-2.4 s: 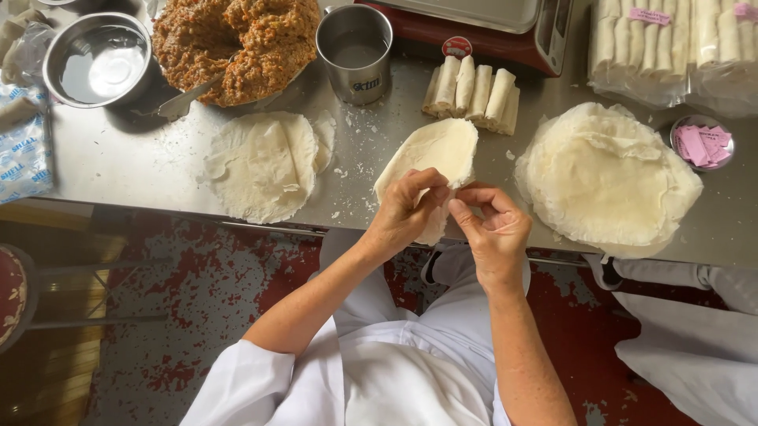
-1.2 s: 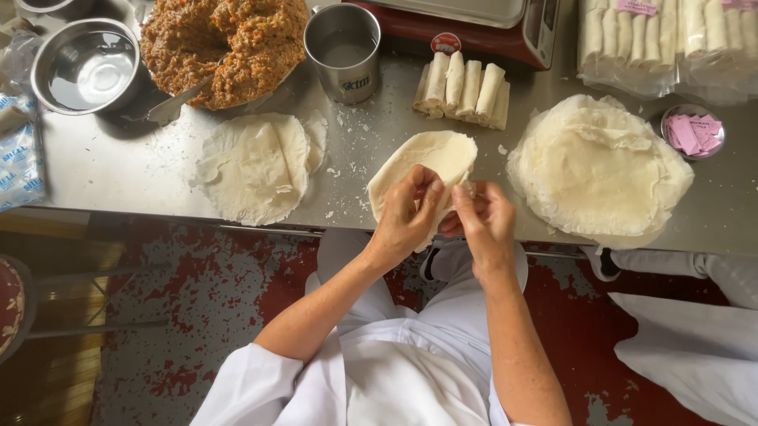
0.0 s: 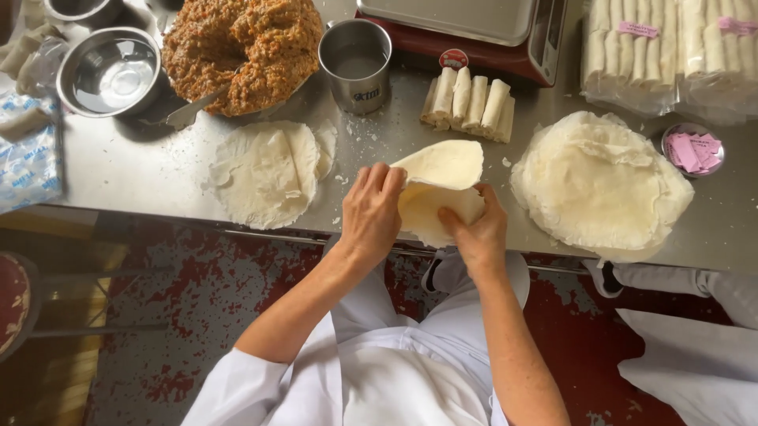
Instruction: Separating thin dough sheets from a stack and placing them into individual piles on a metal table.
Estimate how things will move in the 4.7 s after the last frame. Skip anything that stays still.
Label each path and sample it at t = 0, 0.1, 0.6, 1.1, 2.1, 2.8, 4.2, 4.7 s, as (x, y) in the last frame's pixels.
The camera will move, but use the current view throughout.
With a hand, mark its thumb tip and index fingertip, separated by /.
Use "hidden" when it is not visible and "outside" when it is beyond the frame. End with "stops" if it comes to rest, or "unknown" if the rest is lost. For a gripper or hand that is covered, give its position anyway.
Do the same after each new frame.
stack of thin dough sheets: (438, 189) (451, 172) (439, 190) (457, 212) (448, 187) (451, 202) stops
thin round dough sheet: hidden hidden hidden (423, 192) (372, 131) (418, 188) (426, 197) (427, 189)
left hand: (396, 188)/(404, 184) (409, 186)/(421, 183) (409, 167)/(391, 138) (404, 162)/(413, 159) (334, 109)/(341, 98) (436, 235)/(451, 210) (470, 216)/(467, 208) (449, 184)/(442, 186)
right hand: (440, 208)/(466, 184) (448, 201)/(492, 168) (457, 177)/(457, 179) (468, 175)/(460, 157) (403, 191)/(434, 156) (464, 186)/(467, 173) (478, 168)/(480, 182) (499, 182)/(494, 186)

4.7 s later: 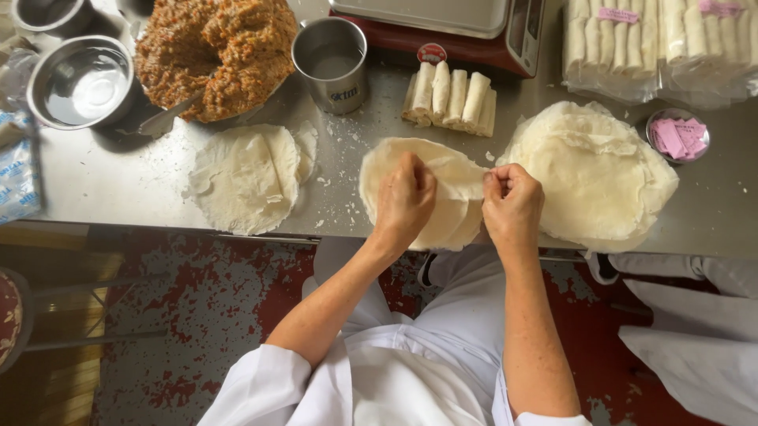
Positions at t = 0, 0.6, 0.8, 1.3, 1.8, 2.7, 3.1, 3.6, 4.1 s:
thin round dough sheet: (464, 195) (460, 208) (466, 205) (473, 204) (504, 187) (544, 195) stops
thin round dough sheet: (415, 187) (430, 175) (426, 180) (426, 193) (370, 144) (442, 186) (459, 164) (459, 198) (439, 190)
left hand: (436, 181)/(429, 183) (413, 173)/(409, 169) (428, 182)/(425, 179) (418, 160)/(424, 160) (306, 107)/(317, 124) (423, 139)/(414, 146) (407, 132)/(408, 133) (474, 188)/(476, 126) (411, 155)/(414, 134)
right hand: (486, 177)/(481, 182) (488, 194)/(483, 187) (458, 179)/(465, 175) (490, 167)/(486, 192) (572, 165)/(556, 185) (532, 155)/(459, 139) (502, 175)/(505, 166) (463, 170)/(463, 158) (463, 213)/(472, 205)

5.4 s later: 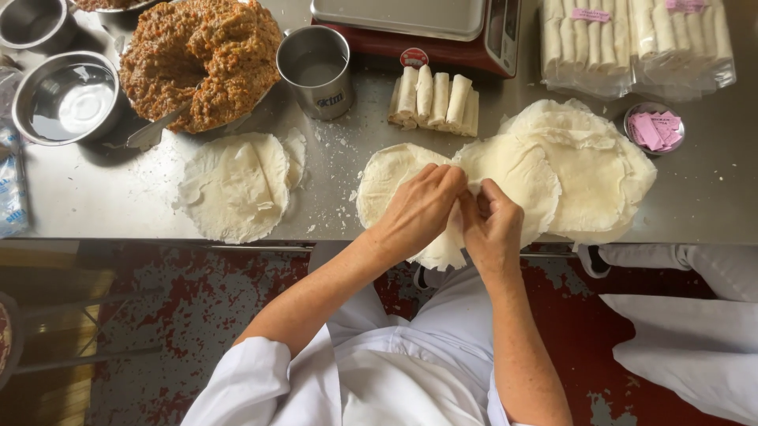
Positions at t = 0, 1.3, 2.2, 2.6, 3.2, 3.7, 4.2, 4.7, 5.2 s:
thin round dough sheet: (436, 215) (446, 200) (453, 191) (464, 200) (465, 188) (464, 186) (444, 190) (446, 181) (443, 182)
left hand: (455, 192)/(457, 185) (428, 148)/(424, 150) (450, 144)/(443, 148) (465, 171)/(460, 158) (463, 148)/(449, 154) (468, 151)/(455, 144) (433, 132)/(428, 139) (446, 143)/(446, 149) (436, 152)/(439, 156)
right hand: (470, 194)/(462, 207) (486, 179)/(486, 190) (486, 163)/(489, 181) (484, 159)/(485, 179) (493, 157)/(480, 175) (480, 150)/(477, 169) (484, 154)/(480, 166) (454, 146)/(457, 149) (461, 141)/(449, 157)

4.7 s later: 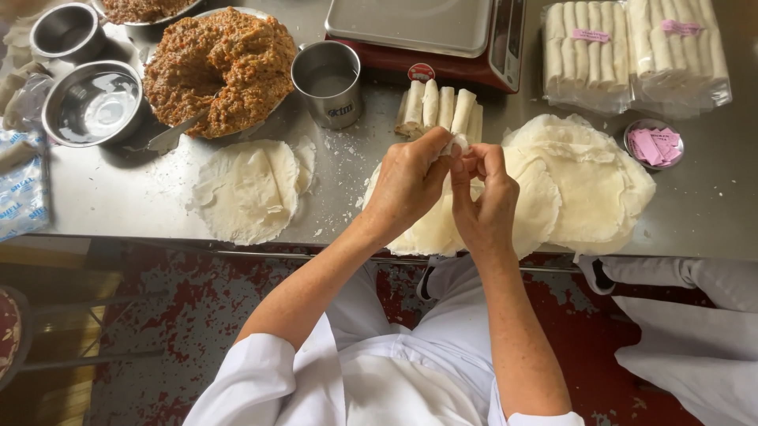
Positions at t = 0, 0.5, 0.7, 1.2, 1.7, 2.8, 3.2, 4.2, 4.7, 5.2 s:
thin round dough sheet: (448, 189) (445, 191) (442, 193) (444, 202) (444, 206) (444, 203) (438, 196) (438, 194) (399, 208) (417, 206)
left hand: (448, 154)/(449, 160) (439, 162)/(441, 166) (431, 159)/(435, 164) (435, 156)/(436, 164) (426, 179)/(428, 161) (422, 182)/(424, 167) (422, 179)/(430, 159) (403, 157)/(416, 145) (387, 218)/(401, 212) (405, 190)/(409, 173)
right hand: (456, 156)/(459, 160) (462, 151)/(451, 167) (463, 156)/(452, 173) (462, 158)/(457, 159) (456, 179)/(459, 179) (437, 181)/(445, 178) (448, 174)/(444, 173) (457, 180)/(469, 168) (458, 246)/(457, 225) (441, 183)/(432, 175)

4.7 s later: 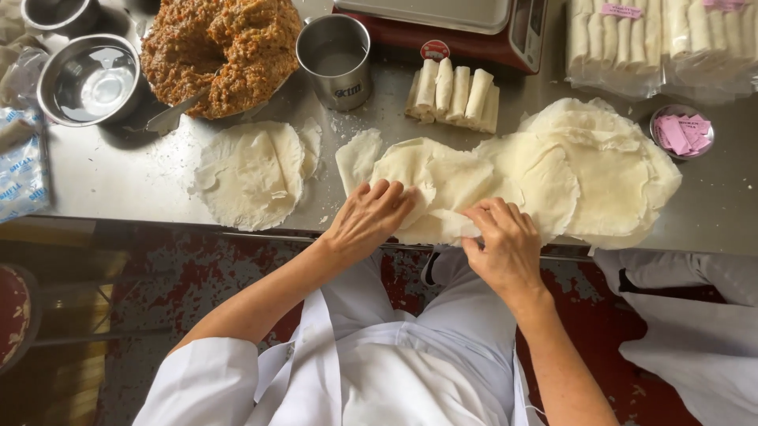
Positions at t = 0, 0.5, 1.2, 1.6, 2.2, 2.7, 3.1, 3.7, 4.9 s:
thin round dough sheet: (409, 195) (426, 193) (429, 184) (429, 179) (370, 126) (472, 183) (591, 131) (599, 195) (588, 170)
thin round dough sheet: hidden hidden hidden hidden (506, 178) (559, 183) (686, 135) (664, 173) (664, 173)
left hand: (395, 205)/(410, 199) (415, 176)/(419, 158) (429, 164)/(434, 147) (430, 145)/(431, 139) (363, 87)/(364, 90) (540, 151)/(523, 141) (595, 98)/(615, 120) (678, 136)/(679, 129) (561, 117)/(570, 111)
right hand: (468, 235)/(468, 214) (452, 169)/(443, 161) (443, 165)/(446, 160) (434, 159)/(436, 158) (534, 123)/(535, 128) (556, 172)/(568, 142) (713, 166)/(709, 152) (609, 197)/(641, 197) (597, 169)/(612, 143)

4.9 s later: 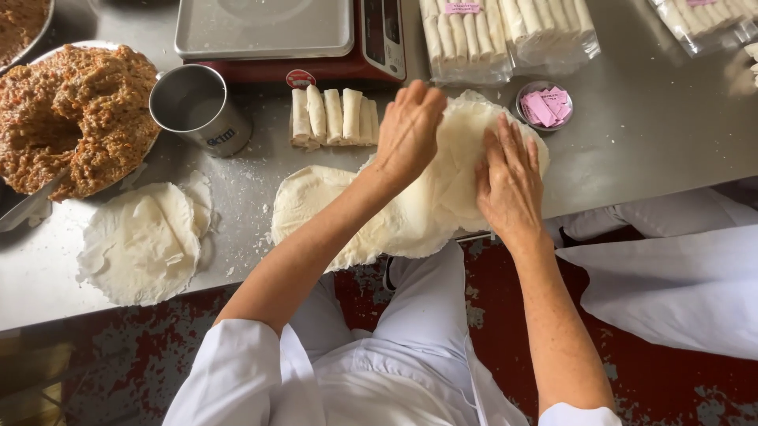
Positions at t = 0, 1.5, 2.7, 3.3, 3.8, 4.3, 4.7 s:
thin round dough sheet: (415, 213) (415, 213) (388, 184) (312, 184) (321, 203) (321, 200) (324, 193)
left hand: (436, 116)/(442, 110) (450, 183)/(446, 178) (358, 163)/(373, 172) (287, 150)/(275, 155) (338, 237)/(339, 235) (358, 205)/(359, 207) (348, 192)/(352, 195)
right hand: (478, 159)/(486, 131) (468, 183)/(460, 175) (426, 200)/(423, 157) (362, 180)/(374, 167) (378, 201)/(380, 196) (376, 187)/(375, 187) (378, 194)/(373, 199)

